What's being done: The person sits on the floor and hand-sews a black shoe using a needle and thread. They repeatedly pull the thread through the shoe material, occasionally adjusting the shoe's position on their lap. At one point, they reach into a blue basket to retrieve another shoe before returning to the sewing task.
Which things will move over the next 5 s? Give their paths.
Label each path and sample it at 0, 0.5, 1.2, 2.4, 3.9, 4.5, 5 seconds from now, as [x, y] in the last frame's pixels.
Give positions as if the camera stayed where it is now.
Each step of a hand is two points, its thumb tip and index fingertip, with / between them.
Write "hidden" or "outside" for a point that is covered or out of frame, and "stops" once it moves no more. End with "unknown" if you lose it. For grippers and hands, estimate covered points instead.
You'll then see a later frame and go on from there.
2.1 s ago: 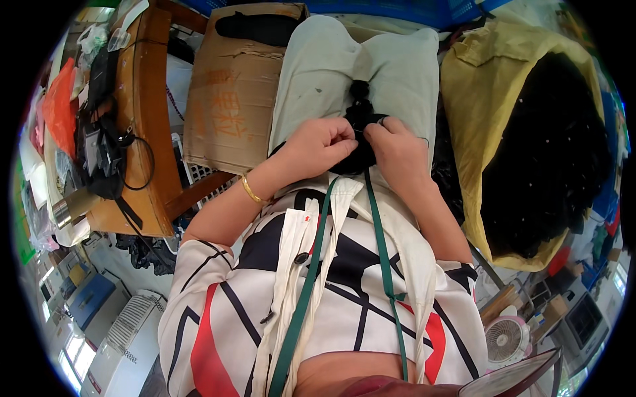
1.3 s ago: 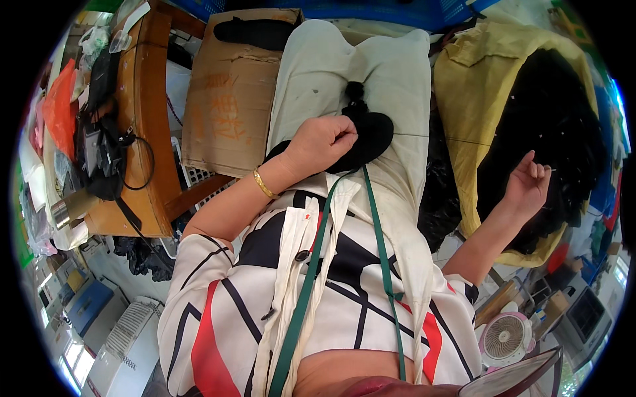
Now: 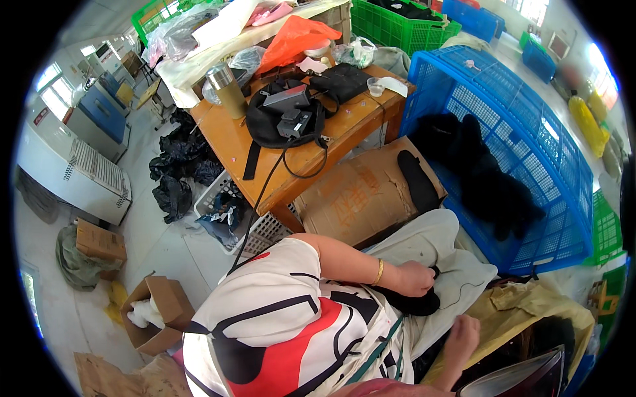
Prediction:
black cloth shoe: [407, 299] [394, 291] [396, 294] [395, 295] [415, 286] [416, 263] [412, 261]
small scissors on a green strap: hidden hidden [409, 329] [424, 304] [412, 307] stops
needle with black thread: [463, 318] [462, 306] [461, 291] [461, 291] outside [448, 313] [424, 287]
left hand: [422, 292]/[418, 291] [423, 285]/[418, 284] [424, 287]/[419, 288] [424, 288]/[420, 289] [408, 292]/[412, 287] [407, 291]/[401, 277] [400, 291]/[405, 283]
right hand: [460, 323]/[460, 324] [419, 300]/[427, 309] [415, 343]/[417, 335] [423, 303]/[429, 313] outside [450, 314]/[454, 312] [418, 290]/[419, 294]

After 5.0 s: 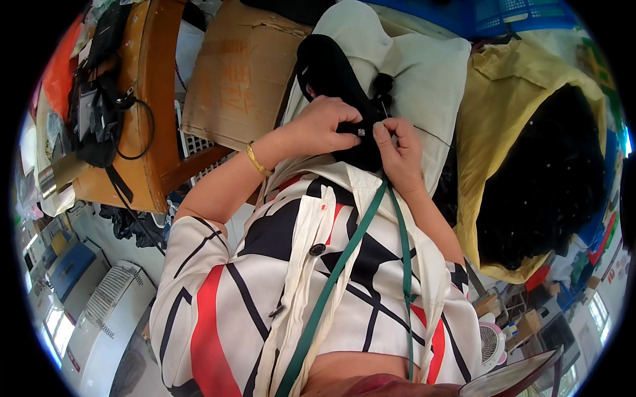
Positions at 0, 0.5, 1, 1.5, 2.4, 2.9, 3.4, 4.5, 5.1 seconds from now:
black cloth shoe: [340, 97] [336, 97] [342, 104] [554, 171] hidden hidden hidden hidden hidden
needle with black thread: [384, 111] [379, 117] [377, 120] [512, 180] [522, 207] [479, 167] [439, 143] hidden hidden
small black fabric bow: hidden hidden hidden hidden [373, 128] [373, 128] [369, 129] [394, 128] [383, 127]
left hand: [354, 142]/[354, 128] [349, 136]/[343, 131] [342, 130]/[336, 119] [402, 138]/[416, 129] [355, 91]/[348, 98] [316, 65]/[306, 63] [354, 132]/[359, 127] [389, 134]/[392, 124] [390, 135]/[388, 118]
right hand: [375, 128]/[381, 129] [369, 130]/[377, 133] [376, 128]/[380, 128] [534, 192]/[527, 184] [527, 212]/[524, 211] [494, 168]/[493, 166] [442, 146]/[441, 147] [422, 128]/[416, 129] [400, 123]/[396, 131]

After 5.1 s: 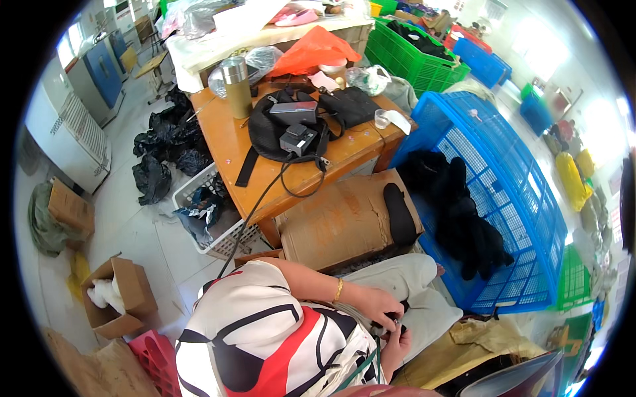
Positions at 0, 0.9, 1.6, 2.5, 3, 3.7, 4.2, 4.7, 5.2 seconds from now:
needle with black thread: hidden hidden hidden [389, 316] [387, 316] [381, 318] [380, 323] stops
small black fabric bow: [394, 320] [391, 322] [388, 315] [387, 315] [385, 315] [379, 316] [376, 322] stops
left hand: [391, 327]/[395, 319] [386, 326]/[387, 323] [393, 310]/[394, 311] [383, 310]/[393, 309] [382, 310]/[392, 310] [376, 313]/[387, 313] [376, 320]/[384, 319] stops
right hand: [400, 325]/[393, 328] [392, 328]/[392, 335] [403, 332]/[403, 329] [392, 326]/[394, 321] [391, 327]/[392, 320] [385, 326]/[384, 321] [380, 329]/[378, 326] stops

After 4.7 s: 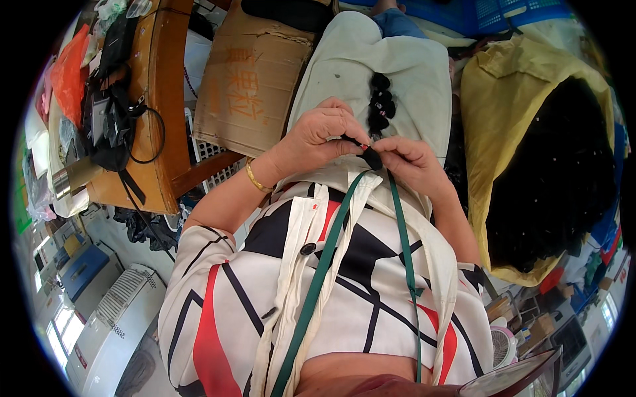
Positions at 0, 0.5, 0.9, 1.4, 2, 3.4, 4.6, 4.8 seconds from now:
black cloth shoe: [286, 11] [286, 11] [286, 11] [286, 11] [286, 11] [286, 13] [331, 98] [330, 101]
needle with black thread: [369, 147] [370, 147] [370, 144] [370, 141] [503, 163] [401, 99] [361, 104] [379, 110]
small black fabric bow: [365, 150] [366, 150] [366, 150] [364, 136] [358, 126] [380, 111] hidden hidden
left hand: [358, 152]/[364, 144] [359, 154]/[366, 144] [361, 152]/[365, 145] [365, 147]/[366, 139] [364, 137]/[365, 132] [293, 18]/[293, 8] [347, 106]/[347, 102] [340, 101]/[341, 102]
right hand: [383, 157]/[372, 149] [382, 153]/[373, 148] [377, 149]/[373, 147] [378, 141]/[378, 133] [535, 167]/[525, 178] [401, 108]/[400, 108] [365, 115]/[363, 110] [378, 120]/[374, 115]

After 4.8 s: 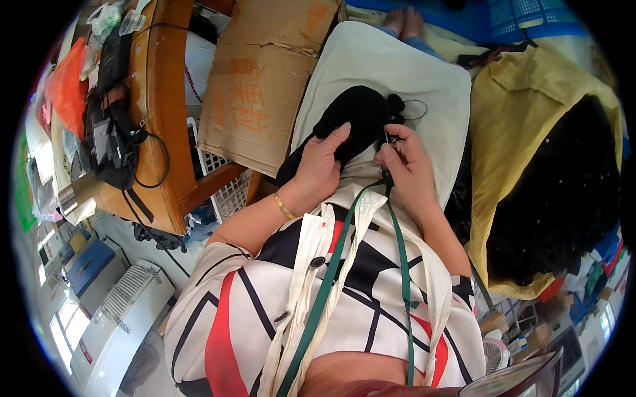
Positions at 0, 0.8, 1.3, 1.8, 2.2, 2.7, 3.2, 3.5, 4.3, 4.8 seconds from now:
needle with black thread: [386, 137] [394, 111] [386, 120] [377, 129] [371, 136] [366, 139] [364, 141] [366, 142] [359, 130] [368, 145]
left hand: [346, 127]/[347, 126] [345, 139]/[348, 133] [337, 150]/[343, 142] [346, 142]/[350, 132] [355, 136]/[359, 127] [355, 135]/[357, 129] [356, 137]/[359, 130] [357, 137]/[362, 133] [357, 139]/[359, 131] [369, 157]/[370, 155]
right hand: [384, 148]/[381, 142] [397, 114]/[393, 110] [364, 121]/[373, 120] [410, 109]/[403, 105] [384, 142]/[382, 141] [373, 153]/[371, 148] [374, 153]/[370, 150] [372, 150]/[369, 147] [369, 144]/[370, 140] [376, 141]/[379, 139]

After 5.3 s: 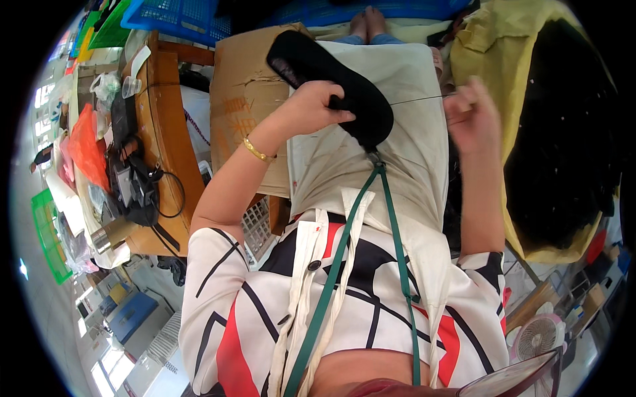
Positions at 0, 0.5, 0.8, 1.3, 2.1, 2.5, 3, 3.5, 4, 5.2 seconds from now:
black cloth shoe: [331, 84] [367, 119] [365, 117] stops
needle with black thread: [452, 94] [537, 142] [550, 151] [441, 137] [372, 138] [376, 143] [387, 146] [387, 145] [389, 145] hidden
small black fabric bow: hidden hidden hidden [361, 143] [364, 142] [371, 146] [383, 145] [384, 142] [384, 143] [371, 135]
left hand: [349, 120]/[336, 109] [372, 120]/[360, 114] [379, 133]/[361, 122] [360, 132]/[363, 134] [359, 131]/[366, 133] [367, 140]/[368, 136] [378, 145]/[376, 142] [378, 144]/[377, 140] [376, 143]/[377, 139] [369, 143]/[370, 138]
right hand: [473, 83]/[472, 91] [544, 142]/[540, 144] [558, 150]/[555, 152] [449, 121]/[446, 117] [385, 148]/[381, 140] [384, 151]/[381, 148] [384, 149]/[386, 139] [385, 151]/[383, 145] [394, 156]/[387, 149] [383, 142]/[373, 122]

